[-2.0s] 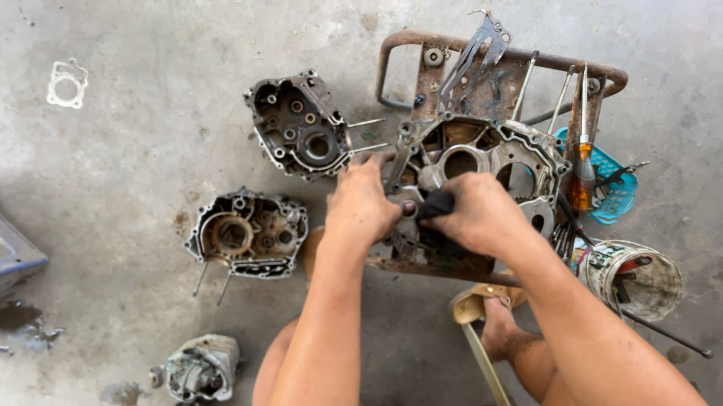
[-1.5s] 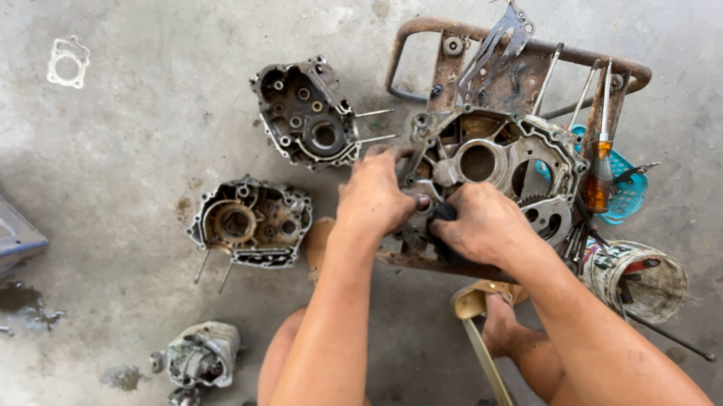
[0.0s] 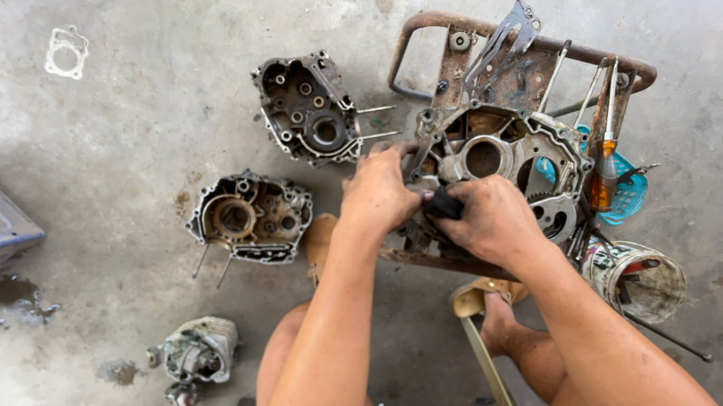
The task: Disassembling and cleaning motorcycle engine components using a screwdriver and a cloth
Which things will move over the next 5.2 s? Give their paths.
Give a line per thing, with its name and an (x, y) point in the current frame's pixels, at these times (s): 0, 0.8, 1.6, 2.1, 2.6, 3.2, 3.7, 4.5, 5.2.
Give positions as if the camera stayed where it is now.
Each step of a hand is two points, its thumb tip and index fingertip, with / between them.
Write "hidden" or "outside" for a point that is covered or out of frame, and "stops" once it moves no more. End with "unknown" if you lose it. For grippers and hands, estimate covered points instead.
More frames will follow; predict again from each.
black cleaning cloth: (444, 206) (429, 213) (435, 209) (423, 210) (423, 205) (430, 204) (429, 208) (457, 184) (440, 205)
right hand: (442, 225)/(452, 216) (428, 233)/(435, 217) (440, 226)/(443, 206) (419, 228)/(429, 211) (422, 224)/(431, 210) (431, 224)/(441, 212) (430, 227)/(438, 212) (446, 198)/(452, 181) (434, 214)/(452, 217)

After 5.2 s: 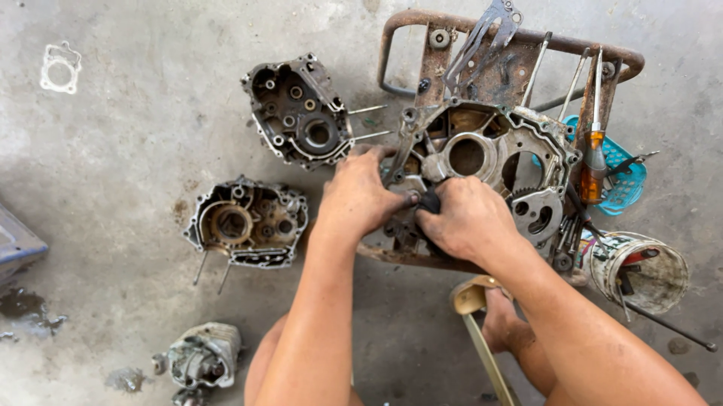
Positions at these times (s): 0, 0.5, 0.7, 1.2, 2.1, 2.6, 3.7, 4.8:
black cleaning cloth: (429, 205) (431, 198) (434, 191) (396, 203) (463, 163) (488, 164) (482, 172) (480, 170)
crankcase half with long studs and gear: (481, 178) (480, 175) (482, 178) (484, 178) (469, 184) (472, 187) (469, 190) (468, 185)
left hand: (412, 197)/(394, 156) (410, 195)/(393, 157) (409, 196)/(393, 158) (389, 157)/(377, 143) (412, 149)/(408, 105) (423, 182)/(396, 131) (421, 182)/(395, 138) (423, 155)/(394, 123)
right hand: (423, 215)/(442, 217) (424, 209)/(445, 214) (427, 200)/(447, 204) (398, 222)/(402, 190) (457, 193)/(456, 165) (499, 146)/(507, 144) (474, 207)/(489, 195) (459, 213)/(463, 198)

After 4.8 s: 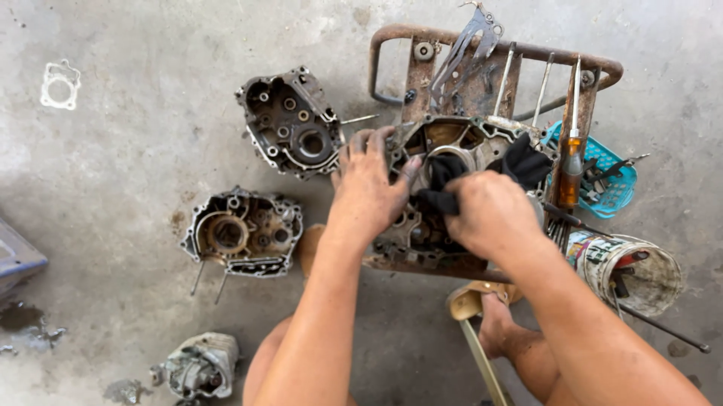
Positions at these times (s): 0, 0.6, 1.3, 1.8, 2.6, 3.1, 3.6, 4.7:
black cleaning cloth: (474, 176) (473, 203) (470, 206) (472, 198) (445, 231) (537, 186) (539, 182) (493, 182)
left hand: (417, 162)/(390, 132) (427, 158)/(407, 134) (431, 154)/(412, 135) (432, 154)/(414, 132) (430, 168)/(410, 137) (434, 178)/(425, 144) (437, 174)/(426, 145) (426, 172)/(413, 143)
right hand: (455, 217)/(459, 203) (440, 250)/(435, 244) (436, 265)/(441, 252) (450, 245)/(454, 240) (469, 243)/(467, 233) (463, 228)/(468, 221) (462, 238)/(459, 223) (479, 180)/(482, 172)

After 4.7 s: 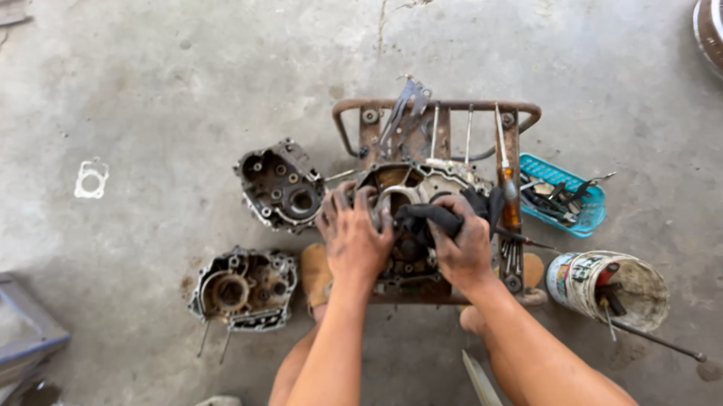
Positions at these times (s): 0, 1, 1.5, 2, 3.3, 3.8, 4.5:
black cleaning cloth: (443, 217) (490, 187) (486, 184) (449, 203) (444, 245) (455, 269) (454, 266)
crankcase half with long studs and gear: (413, 223) (416, 236) (418, 234) (432, 232) (423, 221) (421, 233) (419, 233)
left hand: (387, 215)/(373, 192) (500, 263)/(470, 208) (436, 225)/(419, 198) (364, 205)/(376, 228) (385, 225)/(390, 230) (384, 254)/(396, 244) (409, 228)/(424, 185)
right hand: (431, 216)/(432, 209) (476, 193)/(482, 193) (479, 185)/(475, 173) (399, 201)/(398, 186) (409, 254)/(429, 220) (437, 254)/(449, 236) (423, 263)/(432, 234)

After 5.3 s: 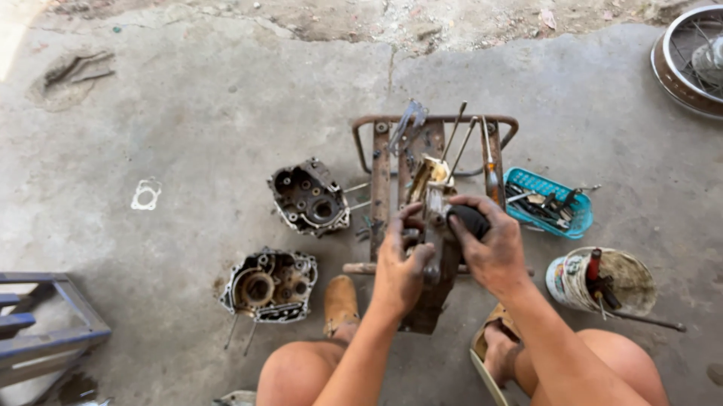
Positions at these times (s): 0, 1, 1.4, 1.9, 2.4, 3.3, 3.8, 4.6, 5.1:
black cleaning cloth: (470, 223) (454, 241) (456, 233) (455, 231) (464, 236) (474, 226) (458, 230) (462, 225) (438, 222)
left hand: (432, 248)/(419, 206) (423, 221)/(413, 207) (422, 223)/(412, 210) (418, 228)/(415, 202) (418, 229)/(412, 204) (421, 235)/(415, 210) (420, 232)/(414, 207) (421, 233)/(414, 210) (455, 260)/(423, 203)
right hand: (451, 223)/(449, 207) (438, 249)/(439, 232) (439, 236)/(439, 224) (434, 232)/(450, 227) (450, 212)/(461, 222) (458, 218)/(473, 220) (433, 225)/(450, 226) (444, 220)/(465, 217) (429, 223)/(424, 209)

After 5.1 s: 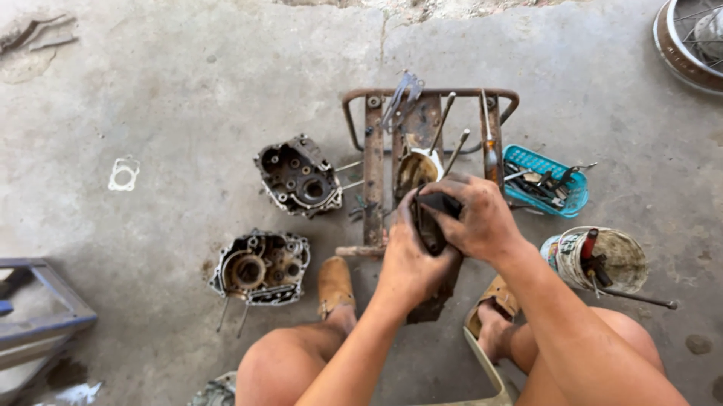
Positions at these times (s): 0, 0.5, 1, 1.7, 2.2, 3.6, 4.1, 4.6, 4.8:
black cleaning cloth: (438, 212) (446, 223) (466, 222) (459, 231) (452, 235) (511, 280) (489, 296) (492, 273) (478, 245)
left hand: (457, 253)/(423, 192) (445, 243)/(428, 193) (457, 245)/(425, 193) (466, 262)/(433, 199) (471, 276)/(437, 189) (460, 270)/(424, 188) (456, 257)/(430, 189) (464, 270)/(427, 185) (462, 272)/(426, 189)
right hand: (428, 213)/(424, 198) (438, 231)/(431, 216) (447, 210)/(445, 195) (447, 250)/(441, 238) (436, 243)/(434, 228) (551, 228)/(529, 235) (528, 250)/(498, 256) (507, 244)/(477, 235) (481, 203)/(469, 197)

